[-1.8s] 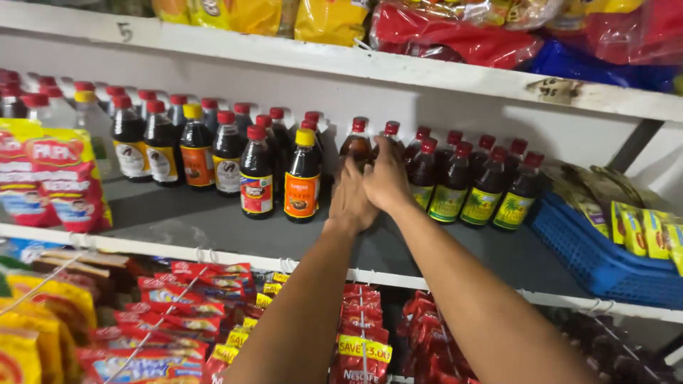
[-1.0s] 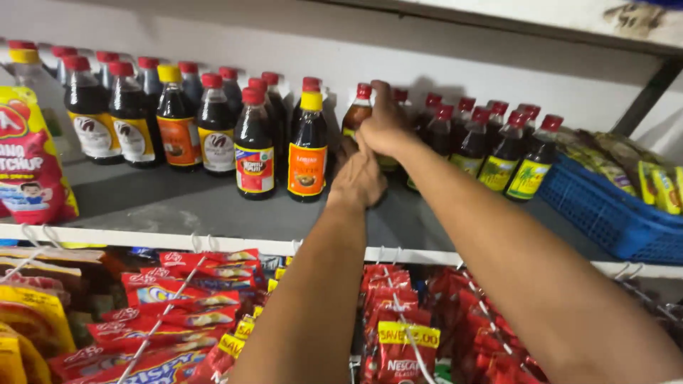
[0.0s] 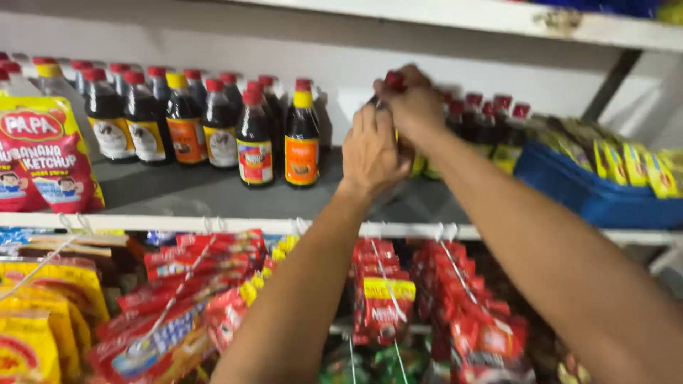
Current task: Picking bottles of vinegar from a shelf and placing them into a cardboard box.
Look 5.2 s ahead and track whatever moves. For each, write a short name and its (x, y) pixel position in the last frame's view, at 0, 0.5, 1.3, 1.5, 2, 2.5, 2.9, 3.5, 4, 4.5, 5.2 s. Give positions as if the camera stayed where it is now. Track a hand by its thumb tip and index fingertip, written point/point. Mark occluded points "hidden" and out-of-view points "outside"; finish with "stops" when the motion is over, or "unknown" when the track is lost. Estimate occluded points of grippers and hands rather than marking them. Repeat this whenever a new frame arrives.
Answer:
red-capped vinegar bottle with yellow-green label: (388, 115) (463, 139) (311, 374) outside (402, 375) outside outside outside outside outside outside
left hand: (405, 144)/(387, 110) (477, 191)/(448, 113) outside/(269, 243) outside/(250, 300) outside/(403, 307) outside outside outside outside outside outside
right hand: (375, 86)/(394, 83) (486, 79)/(489, 86) outside/(286, 318) outside/(269, 360) outside/(364, 340) outside outside outside outside outside outside

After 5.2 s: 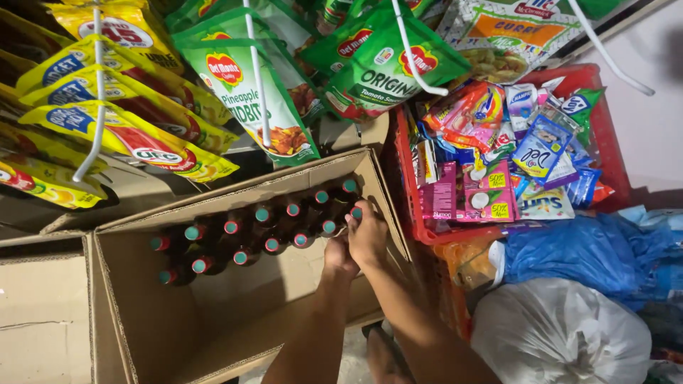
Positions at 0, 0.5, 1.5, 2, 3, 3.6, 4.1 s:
red-capped vinegar bottle with yellow-green label: (353, 219) (352, 218) (371, 260) hidden hidden hidden hidden
left hand: (343, 223)/(358, 214) (343, 221)/(354, 211) (313, 278)/(335, 253) unknown
right hand: (347, 218)/(357, 205) (357, 221)/(355, 207) (395, 264)/(395, 251) unknown

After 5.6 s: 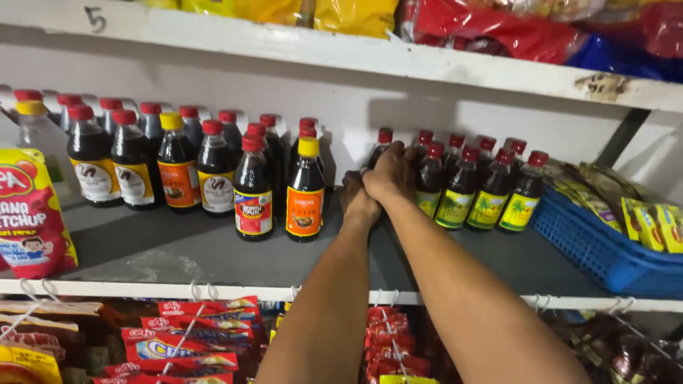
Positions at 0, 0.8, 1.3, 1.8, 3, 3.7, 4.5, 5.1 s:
red-capped vinegar bottle with yellow-green label: (381, 155) (413, 171) (631, 310) outside outside outside outside outside
left hand: (378, 166)/(365, 158) (383, 148)/(404, 152) (493, 180)/(485, 203) outside outside outside outside outside
right hand: (363, 167)/(396, 143) (391, 167)/(436, 151) (528, 250)/(585, 214) outside outside outside outside outside

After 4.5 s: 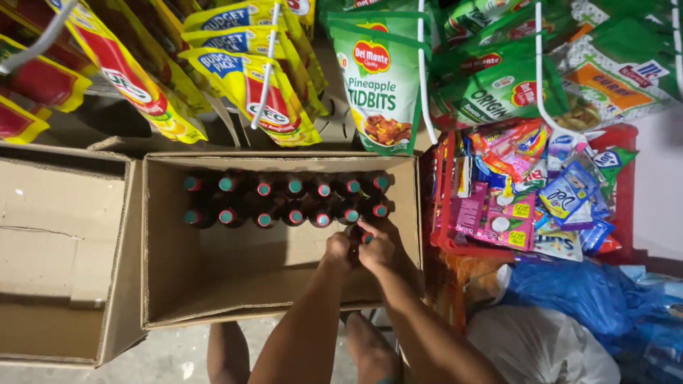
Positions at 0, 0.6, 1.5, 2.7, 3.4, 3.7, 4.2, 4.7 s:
red-capped vinegar bottle with yellow-green label: (361, 239) (375, 231) (394, 255) stops
left hand: (341, 227)/(350, 230) (351, 226)/(356, 229) (393, 241)/(404, 252) unknown
right hand: (363, 245)/(359, 221) (374, 241)/(386, 222) (418, 245)/(417, 235) unknown

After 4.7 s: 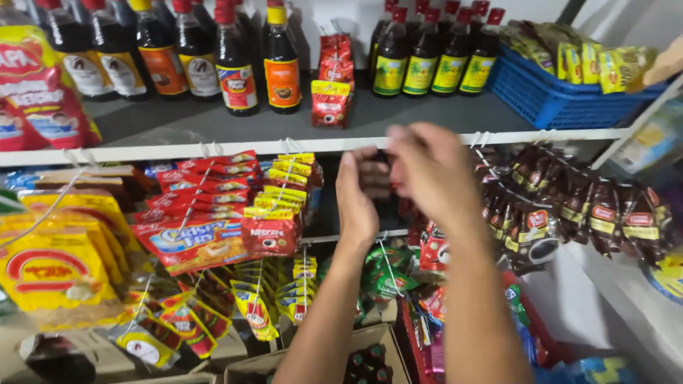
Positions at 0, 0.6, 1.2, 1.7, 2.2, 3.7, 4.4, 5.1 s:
red-capped vinegar bottle with yellow-green label: (391, 58) (391, 58) (391, 58) (391, 58) (391, 58) (391, 58) (391, 58) (397, 44)
wire hanger of red Premium coffee sachets: (429, 240) (431, 202) (426, 184) (297, 100) (204, 110) (188, 96) stops
left hand: (348, 158)/(374, 152) (394, 179)/(391, 168) (406, 168)/(399, 143) (237, 104)/(215, 72) (159, 104)/(159, 97) (414, 136)/(396, 118) (407, 72)/(394, 66) (416, 67)/(371, 52)
right hand: (395, 132)/(392, 153) (460, 191)/(459, 217) (464, 192)/(447, 211) (400, 88)/(388, 120) (263, 82)/(261, 100) (422, 129)/(417, 132) (419, 62)/(430, 47) (407, 63)/(414, 71)

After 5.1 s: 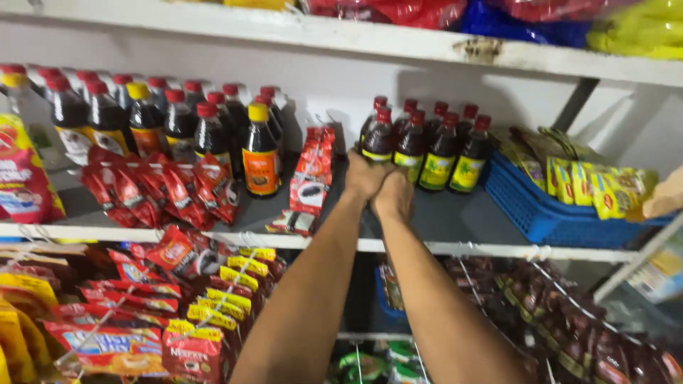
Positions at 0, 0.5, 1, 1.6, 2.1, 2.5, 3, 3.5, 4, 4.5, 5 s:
red-capped vinegar bottle with yellow-green label: (378, 142) (379, 147) (397, 195) (361, 372) outside outside outside outside outside outside outside
left hand: (394, 165)/(354, 148) (397, 165)/(362, 148) (417, 244)/(406, 217) outside/(361, 358) outside outside outside outside outside outside outside
right hand: (382, 163)/(392, 169) (407, 164)/(388, 168) (380, 236)/(421, 225) outside/(356, 370) outside outside outside outside outside outside outside

